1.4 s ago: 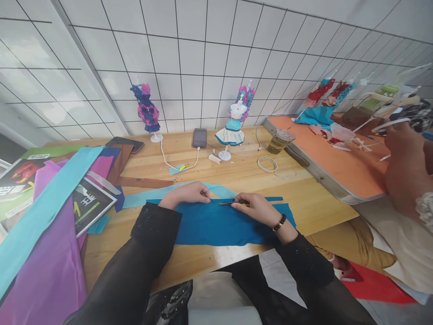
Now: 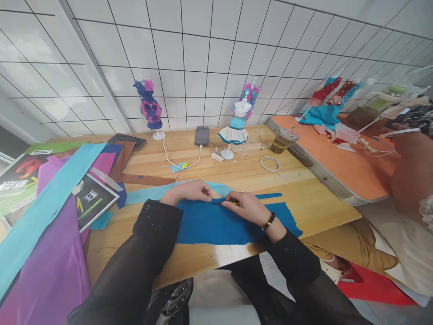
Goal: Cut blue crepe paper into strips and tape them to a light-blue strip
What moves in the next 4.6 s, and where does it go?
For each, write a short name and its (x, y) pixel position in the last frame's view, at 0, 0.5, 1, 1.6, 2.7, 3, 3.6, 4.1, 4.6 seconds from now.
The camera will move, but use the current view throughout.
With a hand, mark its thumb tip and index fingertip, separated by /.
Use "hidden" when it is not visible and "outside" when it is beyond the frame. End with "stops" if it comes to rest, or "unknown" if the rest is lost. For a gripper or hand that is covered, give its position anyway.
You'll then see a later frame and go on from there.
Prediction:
dark blue crepe paper sheet: (222, 223) (222, 223) (223, 223) (228, 221) stops
small scissors: (227, 201) (228, 202) (228, 202) (238, 199) (231, 201) stops
right hand: (224, 204)/(226, 204) (224, 205)/(227, 205) (224, 204)/(227, 206) (240, 200)/(243, 202) (228, 204)/(230, 204) stops

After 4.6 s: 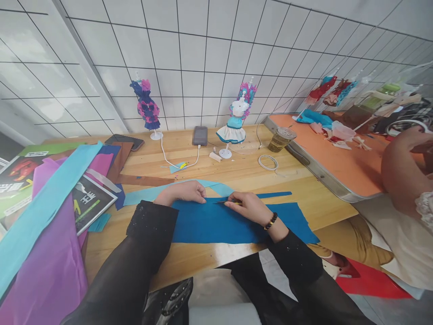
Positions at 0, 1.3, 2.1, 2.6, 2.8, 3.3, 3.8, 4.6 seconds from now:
small scissors: (227, 202) (220, 202) (222, 203) (216, 202) (215, 203) (213, 202) (214, 202) (228, 209)
right hand: (227, 204)/(229, 204) (220, 203)/(222, 204) (222, 204)/(224, 206) (214, 204)/(217, 204) (212, 204)/(215, 205) (209, 204)/(213, 205) (211, 204)/(213, 205) (229, 212)/(229, 208)

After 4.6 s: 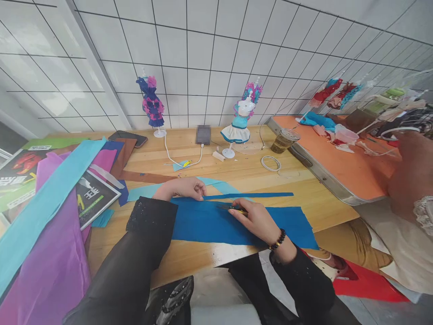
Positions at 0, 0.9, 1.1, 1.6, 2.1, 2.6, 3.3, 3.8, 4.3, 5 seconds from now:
dark blue crepe paper sheet: (232, 223) (253, 215) (253, 215) (250, 219) (247, 218) (247, 218) stops
small scissors: (231, 208) (290, 204) (286, 202) (243, 205) (242, 201) (237, 199) (235, 199) (231, 198) stops
left hand: (202, 201)/(205, 198) (215, 207)/(207, 205) (217, 206)/(209, 205) (217, 204)/(212, 205) (214, 201)/(208, 202) (214, 202)/(214, 203) stops
right hand: (232, 211)/(232, 207) (287, 204)/(284, 206) (281, 204)/(278, 204) (244, 206)/(244, 207) (242, 204)/(243, 204) (235, 202)/(237, 203) (234, 202)/(236, 205) (229, 201)/(230, 203) stops

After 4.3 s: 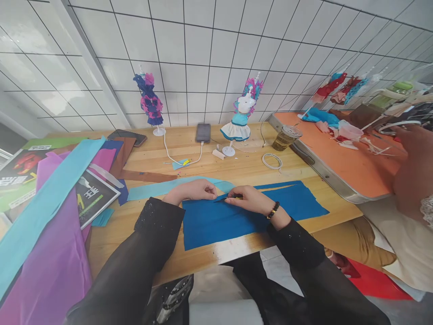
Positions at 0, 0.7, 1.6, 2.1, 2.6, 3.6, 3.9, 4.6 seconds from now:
right hand: (227, 201)/(229, 202) (227, 200)/(230, 204) (227, 201)/(232, 204) (228, 201)/(230, 203) (231, 201)/(235, 204) (223, 200)/(225, 201) (218, 200)/(221, 201) (219, 200)/(222, 199)

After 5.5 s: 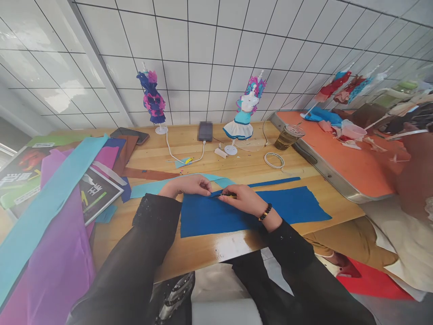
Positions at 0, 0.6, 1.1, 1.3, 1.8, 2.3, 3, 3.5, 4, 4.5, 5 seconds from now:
dark blue crepe paper sheet: (244, 215) (244, 216) (244, 216) (244, 216) (243, 213) (255, 215) (257, 214) stops
small scissors: (225, 196) (226, 196) (225, 197) (226, 197) (241, 205) (253, 208) (238, 207) (236, 207) stops
left hand: (211, 196)/(211, 196) (210, 196)/(210, 196) (210, 196)/(210, 196) (211, 196)/(210, 196) (208, 197)/(210, 194) (208, 205)/(206, 204) (208, 198)/(207, 203) (210, 209)/(207, 205) (204, 199)/(208, 197) (203, 200)/(209, 197) (208, 198)/(206, 201)
right hand: (221, 198)/(224, 199) (222, 198)/(225, 201) (222, 198)/(225, 201) (223, 199)/(224, 201) (240, 206)/(239, 209) (254, 210)/(252, 212) (236, 208)/(236, 210) stops

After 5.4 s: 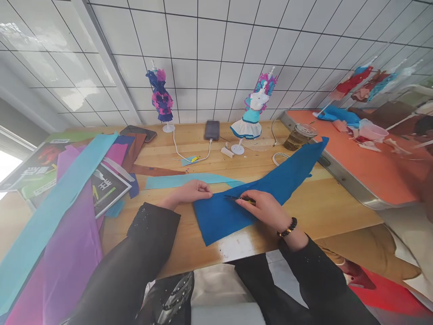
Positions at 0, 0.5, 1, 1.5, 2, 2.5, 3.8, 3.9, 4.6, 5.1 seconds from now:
dark blue crepe paper sheet: (260, 199) (260, 196) (258, 195) (256, 197) (254, 195) stops
small scissors: (239, 199) (237, 197) (236, 195) (233, 191) (231, 190) (230, 190) (229, 192) (228, 191) (226, 193) (224, 193)
right hand: (239, 200)/(240, 202) (237, 199)/(237, 201) (234, 196)/(236, 200) (229, 194)/(232, 198) (227, 194)/(229, 197) (224, 194)/(227, 197) (224, 195)/(227, 198) stops

